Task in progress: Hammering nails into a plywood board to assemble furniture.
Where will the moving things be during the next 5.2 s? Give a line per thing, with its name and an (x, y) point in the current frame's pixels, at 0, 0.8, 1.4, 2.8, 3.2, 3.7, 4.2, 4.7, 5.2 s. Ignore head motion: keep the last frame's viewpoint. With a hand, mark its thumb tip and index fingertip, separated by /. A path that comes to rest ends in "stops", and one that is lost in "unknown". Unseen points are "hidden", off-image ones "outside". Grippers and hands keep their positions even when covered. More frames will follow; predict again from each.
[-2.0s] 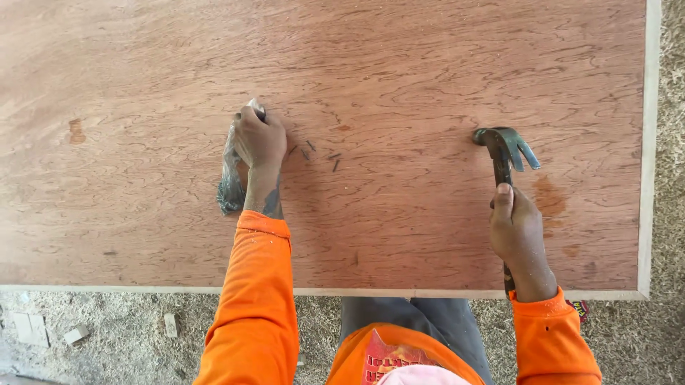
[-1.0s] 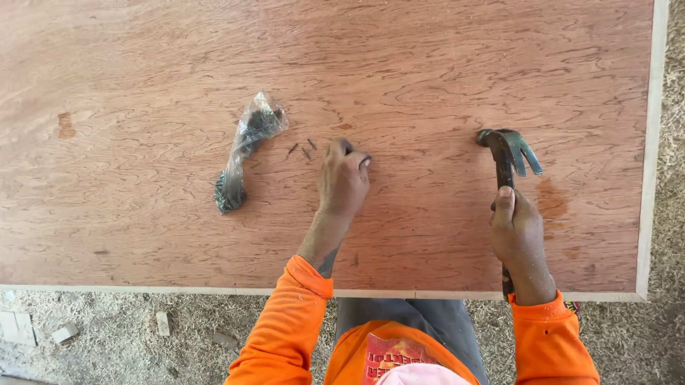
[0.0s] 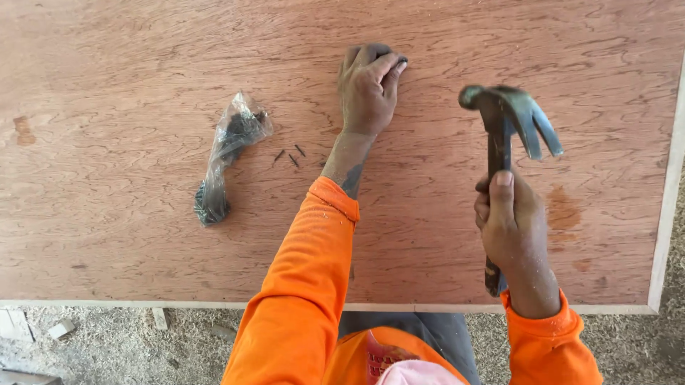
claw hammer: (500, 148) (443, 75) (491, 95) (557, 267) (532, 288) (518, 282) (486, 245) (470, 216) (465, 239)
small dark nail: (278, 156) (278, 156) (278, 156) (325, 193) (368, 175) (410, 151) (414, 157) (423, 164) hidden
left hand: (405, 62)/(402, 60) (400, 76)/(402, 57) (378, 72)/(374, 15) (330, 218)/(325, 215) (366, 208)/(371, 198) (413, 171)/(413, 169) (414, 172)/(413, 168) (416, 178)/(416, 176) (387, 194)/(386, 157)
right hand: (507, 170)/(481, 193) (453, 110)/(450, 132) (480, 136)/(457, 146) (560, 289)/(539, 303) (531, 310)/(515, 320) (517, 303)/(503, 316) (489, 271)/(471, 281) (459, 243)/(455, 254) (467, 251)/(455, 254)

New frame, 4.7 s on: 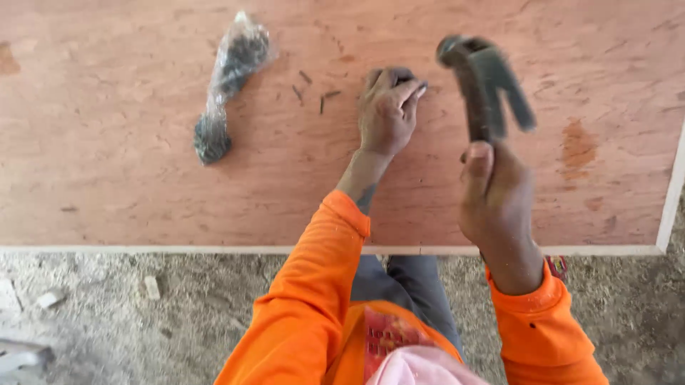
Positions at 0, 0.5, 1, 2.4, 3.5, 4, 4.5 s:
claw hammer: (484, 112) (476, 144) (464, 116) (452, 133) outside outside outside
small dark nail: hidden hidden hidden (412, 174) outside outside outside
left hand: (419, 88)/(418, 85) (386, 106)/(385, 56) (387, 104)/(387, 60) (408, 183)/(406, 159) outside outside outside
right hand: (471, 143)/(465, 163) (480, 154)/(464, 166) (463, 143)/(454, 163) (424, 166)/(428, 166) outside outside outside

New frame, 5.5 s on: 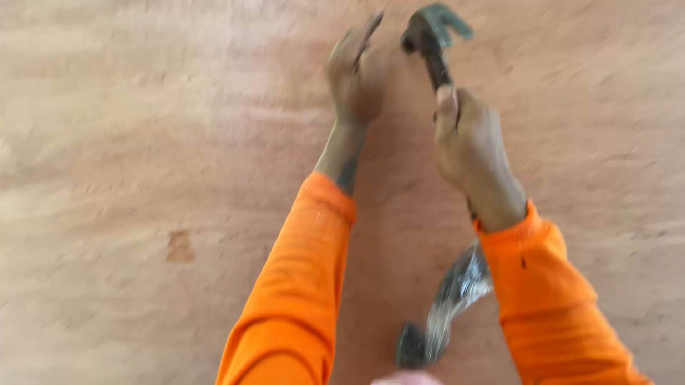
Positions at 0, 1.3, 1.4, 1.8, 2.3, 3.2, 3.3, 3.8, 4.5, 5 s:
claw hammer: (437, 64) (502, 382) outside outside outside outside outside outside outside outside
clear plastic bag of nails: (449, 302) (456, 314) (466, 325) (472, 340) stops
small dark nail: hidden outside outside outside outside outside (384, 384) outside hidden hidden
left hand: (365, 56)/(380, 22) (357, 382)/(352, 369) outside/(361, 380) outside outside outside/(384, 383) outside/(383, 383) outside/(379, 382) outside/(349, 356) (402, 364)/(401, 344)
right hand: (450, 97)/(450, 117) outside outside outside outside outside outside outside outside outside

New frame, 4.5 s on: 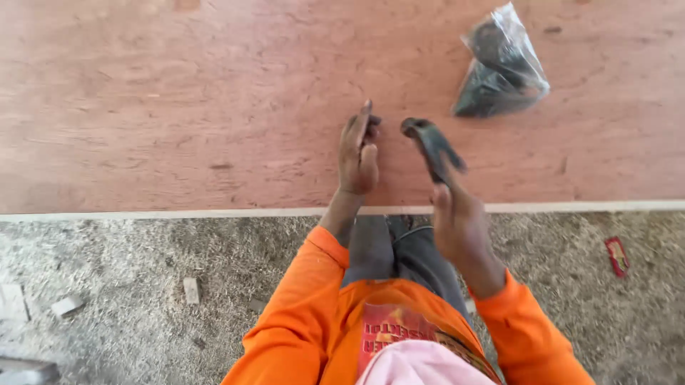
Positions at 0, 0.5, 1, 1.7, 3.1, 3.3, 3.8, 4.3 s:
claw hammer: (436, 158) (482, 183) (493, 184) (494, 123) (468, 102) (450, 81) (453, 69) (426, 103)
small dark nail: hidden hidden hidden (358, 63) (391, 57) (391, 55) hidden hidden
left hand: (368, 139)/(370, 97) (430, 84)/(429, 65) outside (355, 63)/(359, 60) (390, 58)/(387, 56) (390, 57)/(387, 55) (376, 72)/(380, 31) (354, 76)/(352, 22)
right hand: (440, 187)/(439, 182) (483, 201)/(477, 211) (491, 211)/(484, 220) (495, 140)/(484, 161) (468, 120)/(459, 146) (446, 102)/(439, 130) (441, 99)/(433, 125) (437, 109)/(431, 119)

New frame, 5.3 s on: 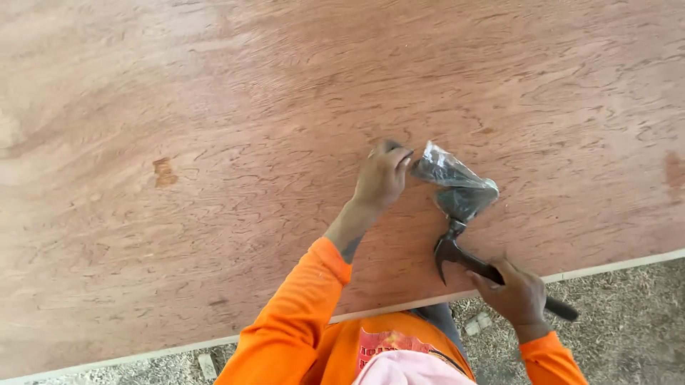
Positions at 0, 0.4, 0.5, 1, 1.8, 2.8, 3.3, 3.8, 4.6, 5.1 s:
claw hammer: (473, 263) (523, 265) (544, 268) (523, 270) (441, 233) (421, 213) (385, 155) (366, 134) (386, 122) (365, 134)
clear plastic bag of nails: (458, 184) (512, 201) (529, 202) (493, 170) stops
small dark nail: hidden hidden hidden (384, 182) (337, 115) stops
left hand: (408, 160)/(407, 152) (483, 201)/(480, 198) (493, 204)/(489, 200) (380, 188)/(382, 181) (342, 117)/(337, 118) (347, 121)/(341, 122) (347, 121)/(342, 121) (347, 121)/(341, 120) (305, 116)/(299, 88) (312, 105)/(311, 95)
right hand: (468, 273)/(487, 268) (520, 281)/(544, 281) (536, 279)/(560, 280) (523, 283)/(538, 278) (441, 245)/(455, 245) (422, 231)/(424, 234) (387, 171)/(383, 185) (367, 149)/(369, 165) (378, 150)/(378, 165) (377, 149)/(381, 159)

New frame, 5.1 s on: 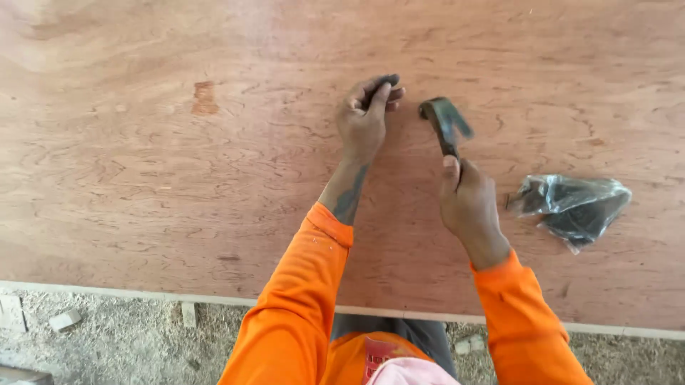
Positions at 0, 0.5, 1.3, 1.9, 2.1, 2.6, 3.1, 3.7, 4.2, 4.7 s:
claw hammer: (446, 137) (466, 164) (467, 161) (468, 92) (466, 37) (455, 35) (477, 31) (469, 245) (485, 276) (472, 266)
small dark nail: (394, 79) (408, 20) (419, 20) (414, 19) (418, 18) hidden hidden hidden hidden hidden
small dark nail: hidden (548, 165) (548, 165) (548, 165) (548, 165) (548, 165) (548, 165) (548, 165) (483, 102) (404, 26)
left hand: (384, 86)/(385, 74) (408, 23)/outside (415, 21)/outside (413, 21)/outside (417, 22)/outside (381, 24)/outside (377, 25)/outside (454, 80)/(453, 71) (555, 177)/(557, 170) (405, 31)/(407, 24)
right hand: (459, 159)/(456, 171) (468, 185)/(464, 202) (467, 181)/(462, 204) (472, 118)/(455, 150) (467, 60)/(453, 99) (470, 68)/(462, 94) (469, 66)/(461, 94) (475, 264)/(472, 267) (484, 301)/(480, 305) (473, 293)/(473, 285)

